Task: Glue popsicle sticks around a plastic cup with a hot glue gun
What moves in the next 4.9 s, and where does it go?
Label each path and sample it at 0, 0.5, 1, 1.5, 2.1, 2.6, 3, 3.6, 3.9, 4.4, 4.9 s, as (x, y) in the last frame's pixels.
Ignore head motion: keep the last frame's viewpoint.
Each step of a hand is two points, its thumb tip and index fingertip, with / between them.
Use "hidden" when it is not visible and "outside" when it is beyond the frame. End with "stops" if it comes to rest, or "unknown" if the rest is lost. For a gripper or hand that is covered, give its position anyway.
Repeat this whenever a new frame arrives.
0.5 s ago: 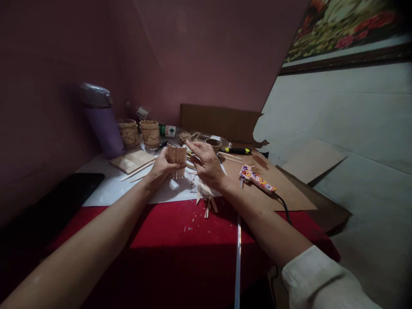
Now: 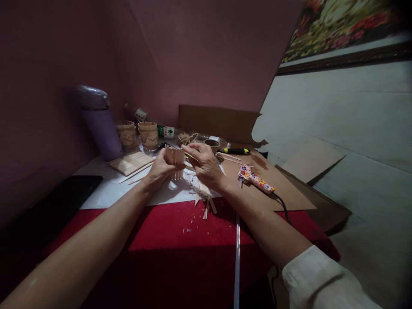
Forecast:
plastic cup partly covered with popsicle sticks: (175, 161) (174, 162) (175, 159) (174, 162) (175, 162) (176, 163) (175, 162) (170, 157) (169, 153) (169, 154) (172, 156)
left hand: (187, 165)/(175, 153) (186, 166)/(177, 153) (186, 161)/(182, 153) (186, 166)/(174, 153) (187, 165)/(176, 153) (187, 166)/(176, 154) (187, 166)/(176, 154) (182, 158)/(172, 149) (180, 152)/(178, 149) stops
right hand: (191, 158)/(180, 147) (191, 156)/(184, 140) (193, 150)/(186, 141) (187, 156)/(181, 147) (187, 157)/(179, 146) (189, 157)/(179, 148) (190, 157)/(177, 147) (193, 154)/(188, 144) (194, 157)/(188, 153) (192, 165)/(181, 158) (191, 165)/(182, 160)

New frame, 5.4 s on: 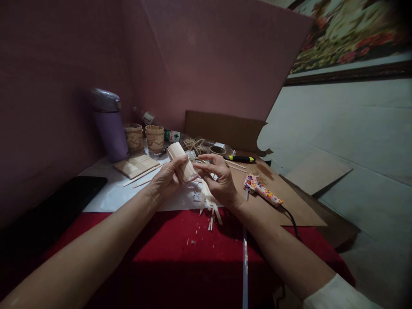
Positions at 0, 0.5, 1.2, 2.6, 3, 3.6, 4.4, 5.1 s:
plastic cup partly covered with popsicle sticks: (182, 162) (183, 164) (182, 162) (180, 159) (180, 159) (183, 160) (193, 167) (195, 168)
floral hot glue gun: (257, 187) (257, 187) (257, 187) (257, 186) (256, 183) (254, 175) (231, 184) (229, 189)
left hand: (190, 158)/(189, 157) (190, 158)/(191, 161) (194, 160)/(193, 159) (193, 157)/(180, 154) (194, 157)/(181, 153) (196, 159)/(185, 156) (198, 162)/(202, 165) (200, 162)/(206, 167)
right hand: (199, 170)/(192, 166) (196, 172)/(191, 168) (198, 173)/(190, 169) (259, 202)/(254, 190) unknown

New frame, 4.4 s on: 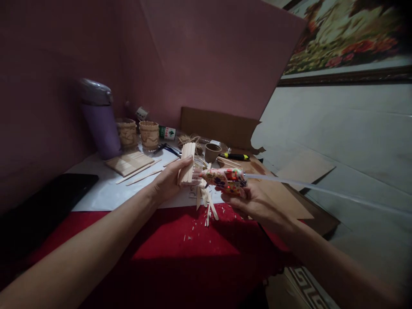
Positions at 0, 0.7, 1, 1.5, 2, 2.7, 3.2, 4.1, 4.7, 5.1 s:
right hand: (221, 196)/(230, 200) (217, 201)/(220, 206) (217, 200)/(221, 207) (216, 199)/(215, 204) (216, 198)/(209, 195) (216, 198)/(214, 200) (216, 197)/(216, 203) (216, 194)/(228, 202) (216, 196)/(219, 201) (216, 198)/(223, 204)

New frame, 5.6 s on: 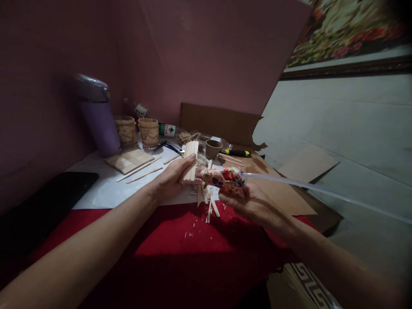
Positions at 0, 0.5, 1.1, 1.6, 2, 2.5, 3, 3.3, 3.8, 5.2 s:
plastic cup partly covered with popsicle sticks: (192, 163) (194, 164) (195, 164) (196, 165) (197, 165) (196, 165) (197, 166) (198, 166) (198, 167) (199, 169)
floral hot glue gun: (227, 179) (227, 177) (229, 175) (229, 174) (230, 174) (230, 174) (230, 173) (232, 172) (234, 169) (237, 167)
left hand: (197, 156)/(203, 159) (199, 157)/(206, 161) (200, 159)/(204, 163) (202, 160)/(207, 165) (202, 160)/(207, 165) (200, 159)/(205, 164) (202, 160)/(207, 164) (203, 161)/(207, 164) (204, 162)/(210, 167) (204, 164)/(209, 169)
right hand: (216, 195)/(225, 201) (216, 193)/(226, 199) (217, 192)/(229, 199) (219, 190)/(229, 197) (218, 190)/(227, 198) (218, 190)/(226, 198) (219, 188)/(229, 197) (220, 189)/(230, 195) (222, 186)/(235, 196) (225, 181)/(236, 190)

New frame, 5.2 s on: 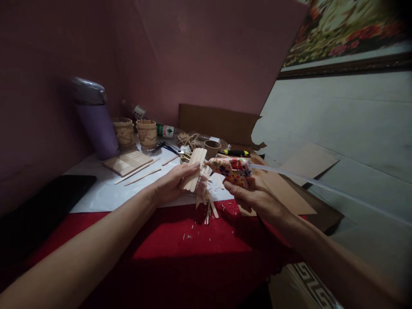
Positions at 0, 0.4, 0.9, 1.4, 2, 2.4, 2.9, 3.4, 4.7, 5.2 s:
plastic cup partly covered with popsicle sticks: (198, 170) (196, 174) (180, 155) (178, 152) (180, 155) (181, 156) (183, 159) (185, 161) (188, 164) (189, 165)
floral hot glue gun: (234, 168) (238, 162) (251, 173) (248, 178) (255, 181) stops
wooden popsicle stick: hidden hidden (212, 202) (212, 202) (214, 198) (211, 195) (204, 182) (195, 158) (195, 161) (195, 163)
left hand: (202, 165)/(208, 169) (199, 164)/(206, 174) (180, 146)/(188, 151) (178, 144)/(184, 148) (182, 146)/(186, 151) (182, 147)/(187, 152) (186, 153)/(192, 156) (188, 153)/(196, 155) (198, 164)/(198, 160) (199, 166)/(197, 160)
right hand: (223, 182)/(235, 190) (229, 174)/(237, 186) (248, 176)/(251, 179) (249, 179)/(252, 179) (208, 185)/(204, 182) (208, 180)/(205, 176) (200, 162)/(203, 163) (195, 146)/(197, 140) (195, 149)/(196, 143) (194, 151)/(195, 144)

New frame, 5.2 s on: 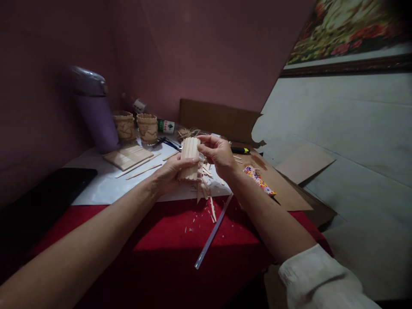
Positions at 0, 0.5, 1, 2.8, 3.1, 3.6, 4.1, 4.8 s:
plastic cup partly covered with popsicle sticks: (191, 160) (190, 160) (191, 160) hidden (170, 151) (174, 155) stops
wooden popsicle stick: (197, 158) (197, 158) (198, 158) hidden (180, 151) (182, 156) stops
right hand: (196, 146)/(197, 139) (194, 145)/(196, 139) (196, 144)/(197, 140) (200, 141)/(202, 137) (199, 147)/(199, 147) (196, 149)/(190, 142) (195, 154)/(181, 140) (196, 154)/(183, 140)

